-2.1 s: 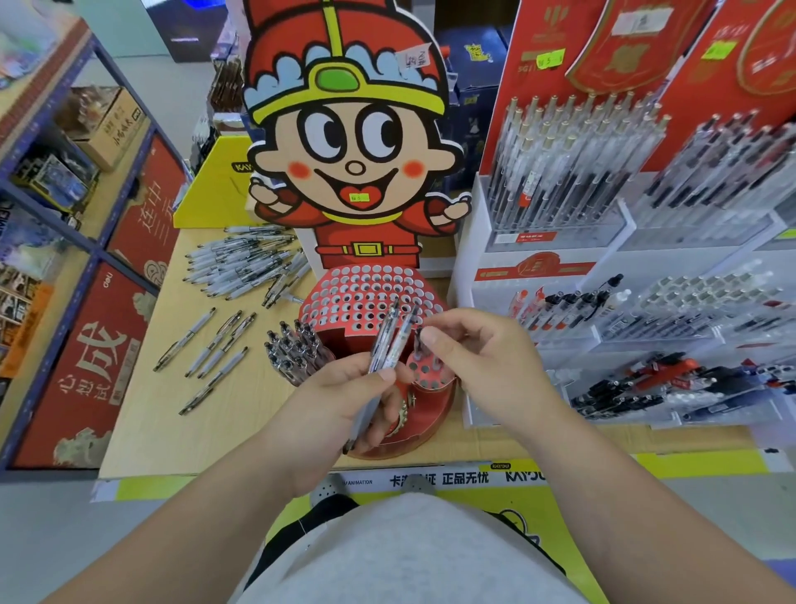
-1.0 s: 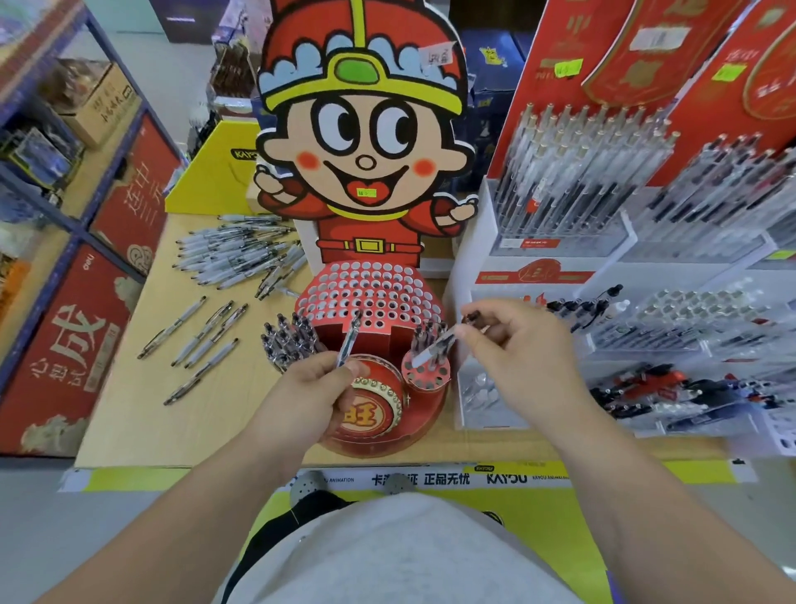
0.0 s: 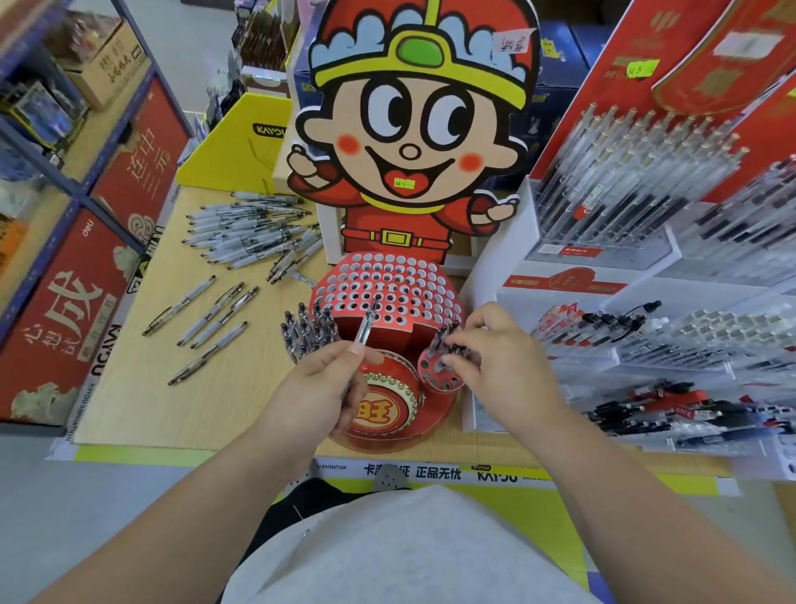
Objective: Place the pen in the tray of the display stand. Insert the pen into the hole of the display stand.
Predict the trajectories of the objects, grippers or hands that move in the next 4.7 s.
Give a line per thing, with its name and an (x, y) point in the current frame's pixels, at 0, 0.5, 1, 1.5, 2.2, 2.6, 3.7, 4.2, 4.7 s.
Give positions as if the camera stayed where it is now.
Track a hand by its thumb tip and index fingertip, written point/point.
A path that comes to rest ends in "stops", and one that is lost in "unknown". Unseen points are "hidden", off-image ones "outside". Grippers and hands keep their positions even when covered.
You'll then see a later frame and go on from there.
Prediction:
grey and clear gel pen: (364, 333) (390, 339) (462, 335) (466, 335) (447, 352) (440, 351) hidden hidden hidden
bunch of grey gel pens: (208, 321) (208, 321) (208, 321) (208, 321) (208, 321) (208, 321) (208, 321) (215, 315) (214, 306)
left hand: (353, 343)/(384, 362) (379, 346)/(407, 367) (453, 352)/(465, 365) (377, 402)/(382, 384) (378, 395)/(383, 376) (377, 394)/(382, 373) (151, 318)/(149, 294) (206, 344)/(199, 310) (198, 323)/(199, 296)
right hand: (445, 358)/(447, 340) (439, 348)/(449, 326) (469, 327)/(467, 330) (477, 324)/(481, 321) (433, 349)/(435, 335) (428, 354)/(435, 338) (182, 307)/(202, 306) (217, 336)/(214, 350) (276, 258)/(286, 270)

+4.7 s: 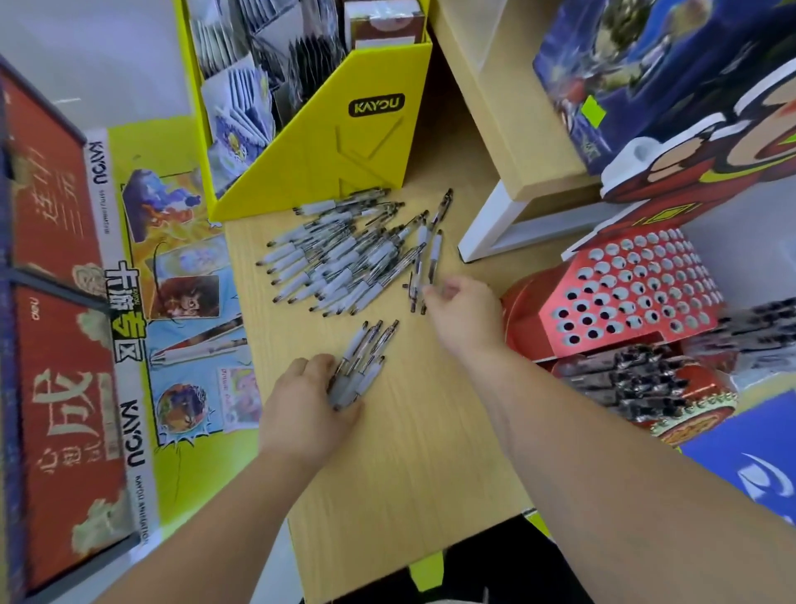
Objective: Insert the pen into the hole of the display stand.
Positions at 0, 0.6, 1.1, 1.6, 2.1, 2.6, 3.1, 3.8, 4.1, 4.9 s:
bunch of grey gel pens: (357, 367) (346, 372) (349, 386) (352, 390) (367, 395) (382, 407) (382, 412) (385, 432) (409, 444) (676, 412)
pair of grey gel pens: (425, 268) (427, 290) (394, 404) (385, 404) (385, 404) hidden hidden hidden hidden hidden
grey and clear gel pen: (460, 302) (460, 302) (460, 302) (435, 319) (403, 406) (396, 406) (395, 413) (401, 432) (433, 449) outside
left hand: (359, 399)/(335, 363) (347, 402)/(321, 371) (360, 417)/(327, 381) (350, 404)/(323, 378) (335, 386)/(329, 365) (369, 400)/(370, 407) (374, 403)/(376, 413) (386, 417)/(397, 403) (416, 427)/(428, 408) (701, 375)/(772, 382)
right hand: (427, 282)/(434, 291) (416, 309)/(436, 328) (384, 427)/(413, 447) (460, 318)/(442, 307) (404, 394)/(408, 392) (392, 400)/(394, 390) (392, 406)/(386, 398) (394, 418)/(393, 414) (423, 478)/(418, 424) outside

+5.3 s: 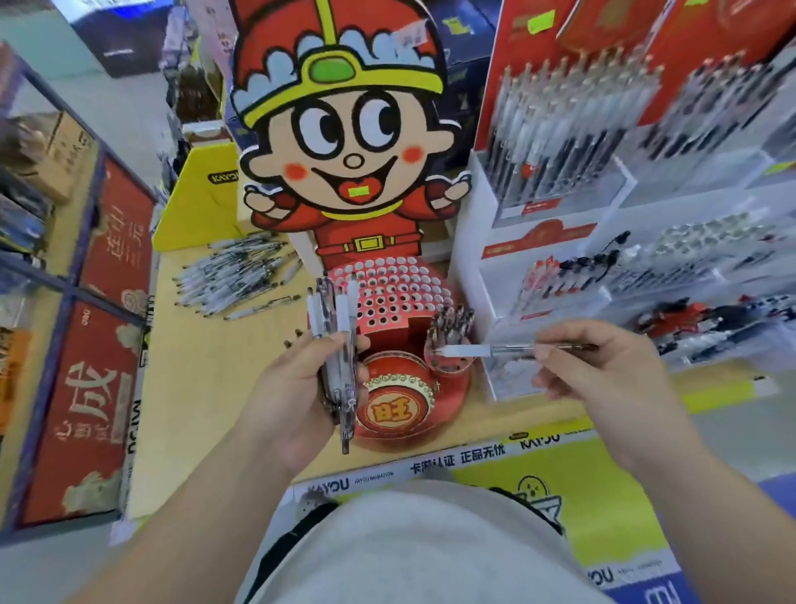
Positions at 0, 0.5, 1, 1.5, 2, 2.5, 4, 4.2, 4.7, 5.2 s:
bunch of grey gel pens: (336, 355) (345, 354) (334, 356) (357, 346) (359, 335) (366, 329) (347, 329) (338, 331) (329, 333) (345, 340)
grey and clear gel pen: (512, 350) (517, 334) (474, 334) (478, 327) (472, 330) (476, 333) hidden hidden hidden hidden
grey and clear gel pen: hidden hidden hidden hidden hidden hidden (371, 326) (377, 332) (396, 331) (497, 308)
left hand: (345, 336)/(360, 331) (357, 335)/(372, 330) (343, 345)/(363, 339) (366, 334)/(382, 330) (368, 318)/(379, 306) (374, 310)/(385, 299) (371, 310)/(368, 287) (358, 308)/(361, 291) (349, 308)/(348, 298) (364, 318)/(366, 308)
right hand: (534, 349)/(534, 336) (516, 333)/(522, 324) (470, 335)/(481, 326) (470, 327)/(476, 312) (459, 333)/(465, 317) (467, 341)/(478, 324) (379, 375)/(395, 351) (399, 372)/(401, 359) (419, 377)/(420, 333) (524, 310)/(521, 287)

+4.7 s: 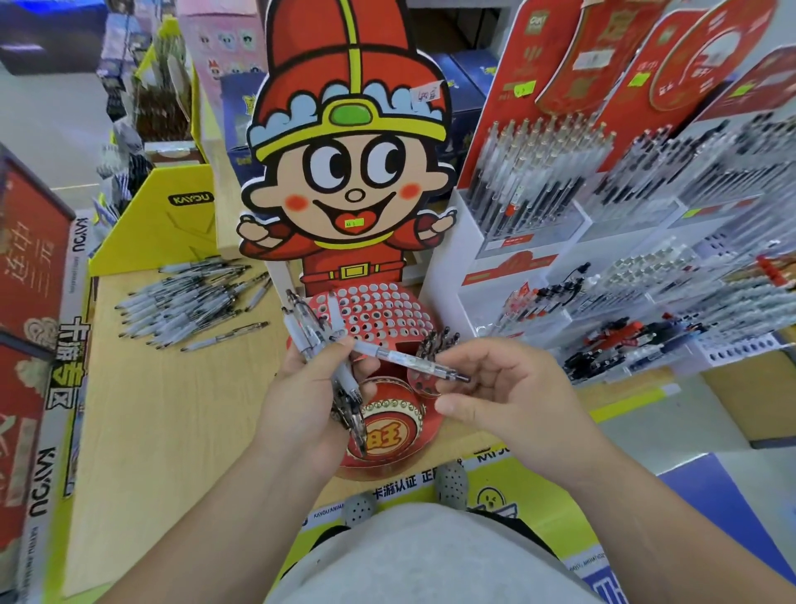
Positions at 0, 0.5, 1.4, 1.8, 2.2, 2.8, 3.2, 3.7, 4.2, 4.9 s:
bunch of grey gel pens: (330, 364) (347, 370) (337, 366) (346, 364) (364, 359) (415, 348) (408, 348) (375, 360) (362, 375) (358, 378)
grey and clear gel pen: (404, 360) (499, 335) (461, 368) (455, 367) (453, 353) hidden hidden hidden hidden hidden
grey and clear gel pen: hidden hidden hidden hidden hidden (442, 345) (443, 355) (480, 345) (461, 364) (454, 370)
left hand: (352, 337)/(347, 327) (369, 348)/(363, 337) (352, 345)/(352, 328) (361, 345)/(363, 324) (392, 360)/(390, 330) (446, 374)/(443, 325) (438, 369)/(436, 318) (391, 362)/(401, 338) (379, 376)/(388, 347) (373, 377)/(379, 349)
right hand: (436, 404)/(437, 361) (522, 335)/(521, 315) (465, 372)/(460, 357) (455, 371)/(451, 356) (448, 358)/(451, 345) (443, 329)/(451, 339) (452, 318)/(458, 339) (492, 335)/(493, 318) (456, 374)/(453, 355) (456, 378)/(454, 360)

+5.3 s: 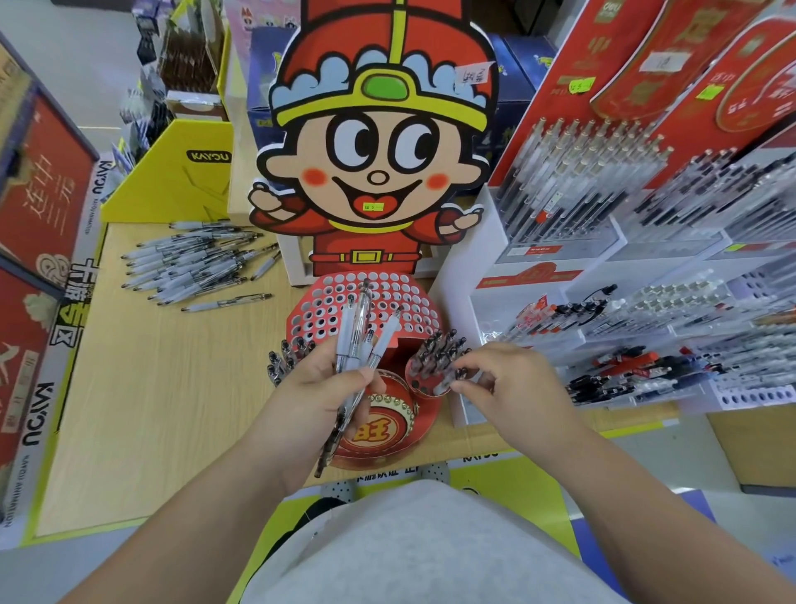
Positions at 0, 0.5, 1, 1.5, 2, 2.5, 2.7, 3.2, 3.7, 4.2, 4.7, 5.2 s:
bunch of grey gel pens: (353, 370) (344, 373) (350, 375) (362, 384) (321, 353) (309, 338) (332, 342) (332, 367) (325, 376) (322, 375) (319, 377) (314, 384)
grey and clear gel pen: hidden hidden (374, 364) (397, 383) (411, 370) (389, 366) (404, 381) (459, 376) (451, 370) (444, 370) (440, 375) (441, 376)
left hand: (367, 369)/(379, 343) (361, 375)/(376, 349) (365, 377)/(382, 350) (384, 398)/(402, 371) (353, 362)/(364, 337) (340, 343)/(339, 310) (361, 349)/(362, 324) (355, 353)/(364, 359) (335, 358)/(357, 356) (331, 357)/(352, 356) (330, 357)/(352, 355) (328, 365)/(352, 355)
right hand: (450, 384)/(450, 367) (448, 386)/(448, 367) (467, 378)/(452, 362) (416, 351)/(414, 353) (469, 356)/(478, 359) (446, 362)/(442, 374) (390, 392)/(396, 366) (459, 361)/(461, 337) (452, 369)/(454, 351) (449, 371)/(449, 357) (437, 382)/(436, 364) (434, 381)/(440, 363)

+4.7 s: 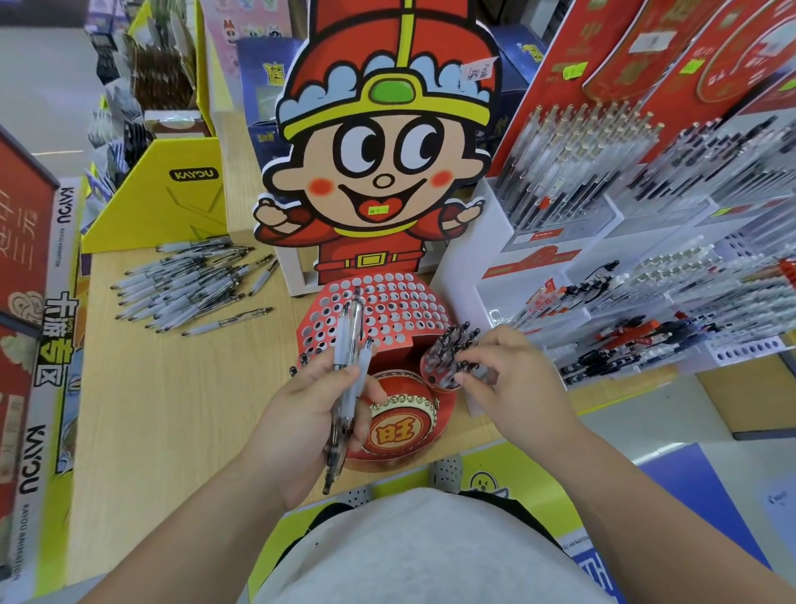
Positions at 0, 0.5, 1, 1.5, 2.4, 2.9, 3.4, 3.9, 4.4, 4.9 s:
bunch of grey gel pens: (346, 386) (343, 394) (357, 396) (393, 387) (368, 358) (393, 374) (344, 380) stops
grey and clear gel pen: hidden hidden hidden (408, 398) (449, 352) (448, 403) (476, 351) (460, 364) (457, 365) (453, 363)
left hand: (354, 365)/(375, 360) (354, 373)/(378, 360) (372, 378)/(391, 367) (414, 384)/(438, 371) (383, 372)/(397, 364) (405, 394)/(419, 398) (347, 365)/(374, 375) (345, 373)/(370, 379) stops
right hand: (458, 376)/(455, 358) (453, 374)/(457, 356) (452, 367)/(458, 351) (442, 353)/(439, 348) (502, 320)/(510, 330) (412, 423)/(421, 403) (480, 343)/(481, 330) (451, 364)/(454, 349) (449, 366)/(452, 354) (442, 371)/(441, 358)

